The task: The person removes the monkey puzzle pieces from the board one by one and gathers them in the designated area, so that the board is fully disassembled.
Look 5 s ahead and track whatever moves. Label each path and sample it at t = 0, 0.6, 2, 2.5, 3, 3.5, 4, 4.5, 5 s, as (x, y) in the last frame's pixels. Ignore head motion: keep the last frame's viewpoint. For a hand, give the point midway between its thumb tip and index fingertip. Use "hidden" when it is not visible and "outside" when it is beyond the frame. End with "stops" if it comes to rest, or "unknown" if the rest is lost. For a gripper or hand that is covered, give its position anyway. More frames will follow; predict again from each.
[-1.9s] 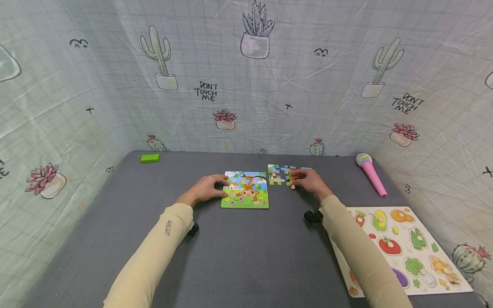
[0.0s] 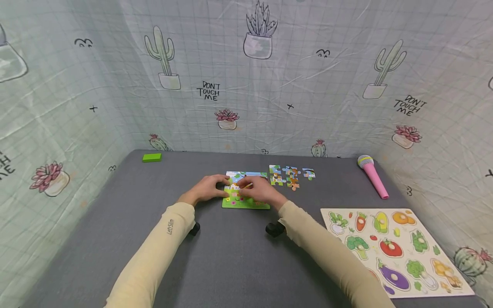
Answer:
green flowered corner jigsaw piece: (230, 200) (230, 200) (232, 197) (231, 198) (231, 198) (232, 197) (254, 188) (281, 191) (277, 194)
right hand: (237, 189) (231, 197) (230, 199) (229, 197) (231, 197) (232, 197) (255, 187) (281, 189) (277, 192)

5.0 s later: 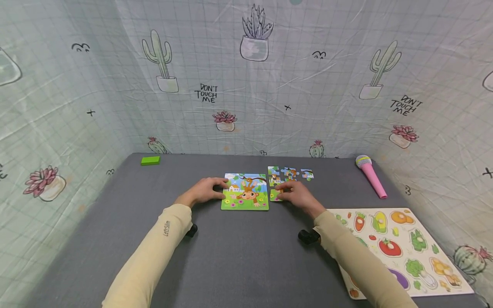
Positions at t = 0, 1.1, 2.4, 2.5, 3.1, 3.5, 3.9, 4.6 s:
right hand: (276, 193) (274, 195) (255, 191) stops

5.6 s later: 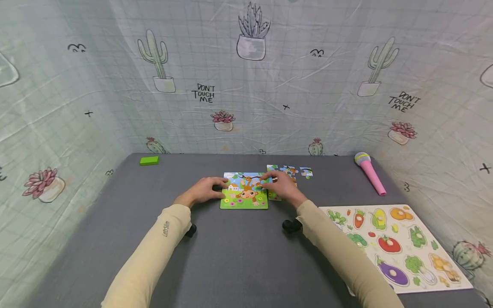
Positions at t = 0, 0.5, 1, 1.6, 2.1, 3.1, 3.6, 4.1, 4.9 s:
blue and green edge jigsaw piece: (266, 182) (279, 178) (299, 178) (313, 184) stops
right hand: (260, 183) (274, 178) (294, 178) (311, 183) (309, 183) (309, 184) (300, 178) (255, 184) (243, 188)

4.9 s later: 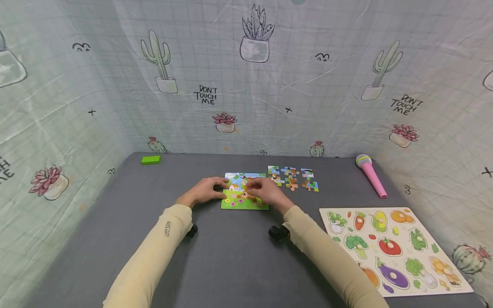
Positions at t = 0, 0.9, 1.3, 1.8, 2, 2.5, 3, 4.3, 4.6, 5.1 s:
green monkey-face edge jigsaw piece: (245, 201) (245, 202) (247, 199) (245, 202) (246, 201) (247, 199) (250, 196) (286, 192) (296, 197) (293, 200)
right hand: (245, 191) (243, 203) (242, 203) (243, 201) (243, 199) (245, 196) (248, 192) (284, 191) (294, 193) (292, 197)

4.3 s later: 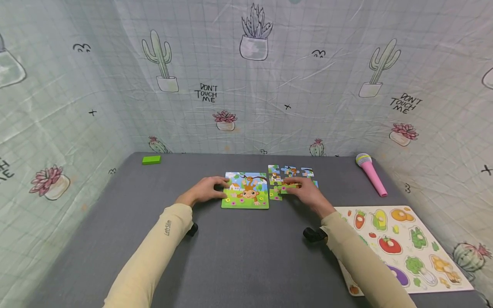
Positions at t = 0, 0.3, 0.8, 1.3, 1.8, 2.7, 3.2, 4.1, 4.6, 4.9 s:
green monkey-face edge jigsaw piece: (286, 188) (296, 193) (293, 195) (291, 195) (291, 195) (295, 196) stops
right hand: (284, 186) (294, 189) (292, 192) (293, 195) (293, 197) (256, 197) (256, 201) (254, 200) (255, 197) (256, 194)

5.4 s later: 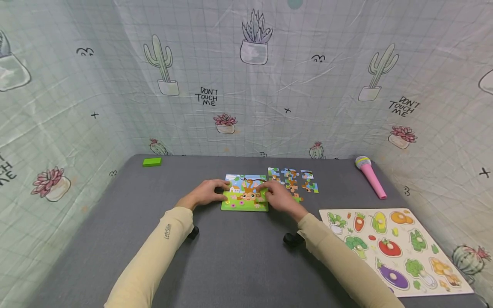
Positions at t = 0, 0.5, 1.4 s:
green grassy corner jigsaw piece: (261, 196) (293, 192) (313, 200)
right hand: (261, 192) (287, 194) (310, 197)

